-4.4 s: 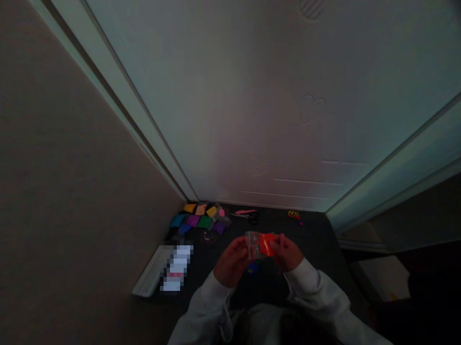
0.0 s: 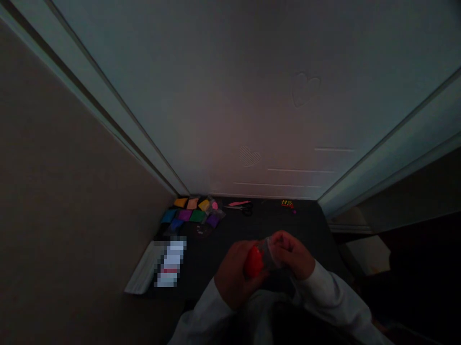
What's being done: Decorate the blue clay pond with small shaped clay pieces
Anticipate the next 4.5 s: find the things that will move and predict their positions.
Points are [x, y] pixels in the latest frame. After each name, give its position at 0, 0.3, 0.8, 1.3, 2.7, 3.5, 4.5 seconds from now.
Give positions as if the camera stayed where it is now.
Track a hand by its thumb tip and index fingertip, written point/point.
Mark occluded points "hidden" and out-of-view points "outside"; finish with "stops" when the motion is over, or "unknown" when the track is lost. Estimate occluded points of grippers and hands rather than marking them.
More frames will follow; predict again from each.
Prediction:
small clear bag of red clay: [259, 259] [256, 262] [266, 261] [262, 264] [252, 266] [265, 263] [250, 256]
left hand: [266, 275]/[260, 245] [265, 275]/[259, 252] [268, 271]/[270, 257] [266, 269]/[260, 261] [250, 265]/[252, 267] [262, 264]/[257, 261] [252, 259]/[251, 258]
right hand: [271, 248]/[273, 245] [270, 250]/[272, 248] [275, 251]/[275, 250] [270, 255]/[269, 254] [265, 254]/[260, 253] [282, 251]/[277, 253] [275, 247]/[275, 250]

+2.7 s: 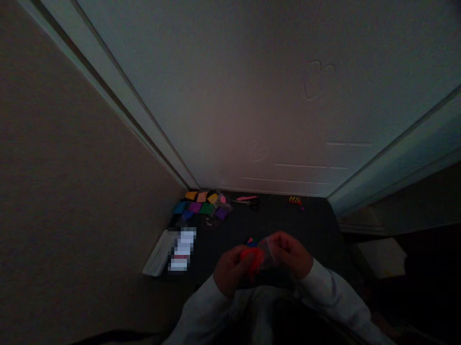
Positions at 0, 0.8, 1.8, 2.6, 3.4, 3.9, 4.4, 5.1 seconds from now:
small clear bag of red clay: [257, 256] [270, 254] [256, 246] [264, 245] [262, 250] [264, 248] [262, 254] [258, 259]
left hand: [255, 255]/[258, 258] [267, 254]/[262, 251] [258, 249]/[257, 248] [265, 247]/[265, 246] [262, 244]/[263, 252] [263, 242]/[265, 247] [263, 252]/[263, 253] [263, 258]/[260, 260]
right hand: [270, 245]/[265, 244] [287, 243]/[282, 246] [281, 239]/[281, 242] [286, 248]/[279, 249] [271, 252]/[268, 248] [273, 254]/[269, 247] [271, 256]/[266, 253] [266, 261]/[263, 258]

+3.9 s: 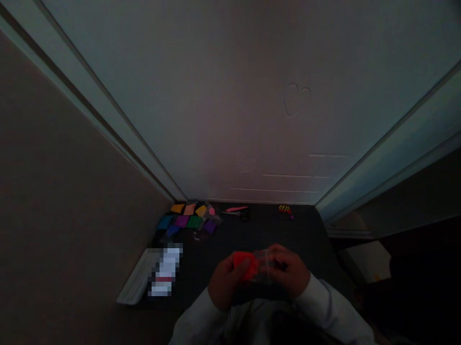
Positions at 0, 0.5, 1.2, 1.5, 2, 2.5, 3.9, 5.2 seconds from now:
small clear bag of red clay: [251, 265] [250, 271] [247, 278] [249, 277] [246, 271] [249, 263] [247, 269] [249, 279]
left hand: [251, 259]/[253, 264] [251, 270]/[252, 270] [251, 276]/[249, 278] [252, 273]/[252, 277] [251, 268]/[251, 273] [253, 258]/[253, 264] [253, 267]/[252, 276] [258, 277]/[257, 284]
right hand: [261, 271]/[257, 264] [259, 274]/[255, 270] [254, 279]/[252, 276] [256, 277]/[254, 274] [254, 272]/[251, 274] [257, 262]/[255, 266] [254, 269]/[253, 272] [259, 279]/[258, 282]

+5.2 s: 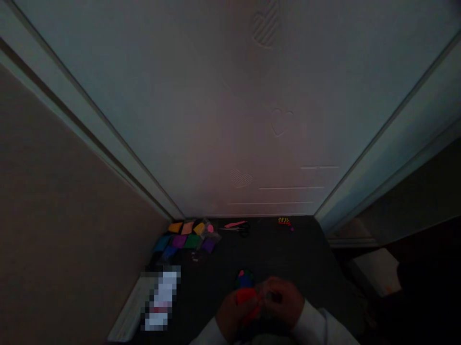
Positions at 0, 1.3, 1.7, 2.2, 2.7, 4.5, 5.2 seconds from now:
small clear bag of red clay: [251, 301] [236, 303] [249, 301] [250, 295] [247, 290] [208, 284] [212, 277]
small piece of red clay: hidden hidden hidden hidden [271, 285] [282, 277] [286, 269]
pink sculpting tool: hidden hidden hidden hidden hidden [302, 302] [296, 284]
right hand: [260, 301]/[260, 304] [249, 302]/[249, 303] [260, 301]/[259, 304] [261, 298]/[258, 298] [270, 286]/[269, 287] [285, 269]/[283, 271] [291, 273]/[290, 265]

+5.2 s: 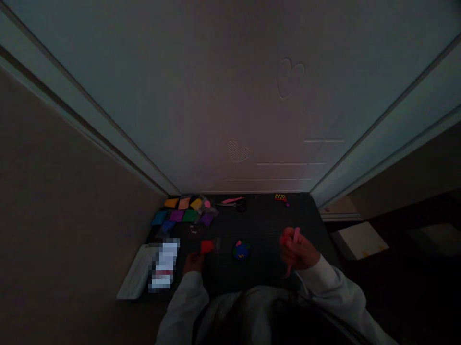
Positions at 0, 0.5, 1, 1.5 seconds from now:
right hand: [289, 243]/[286, 237] [293, 242]/[289, 248] [287, 241]/[285, 242] [287, 235]/[283, 238]

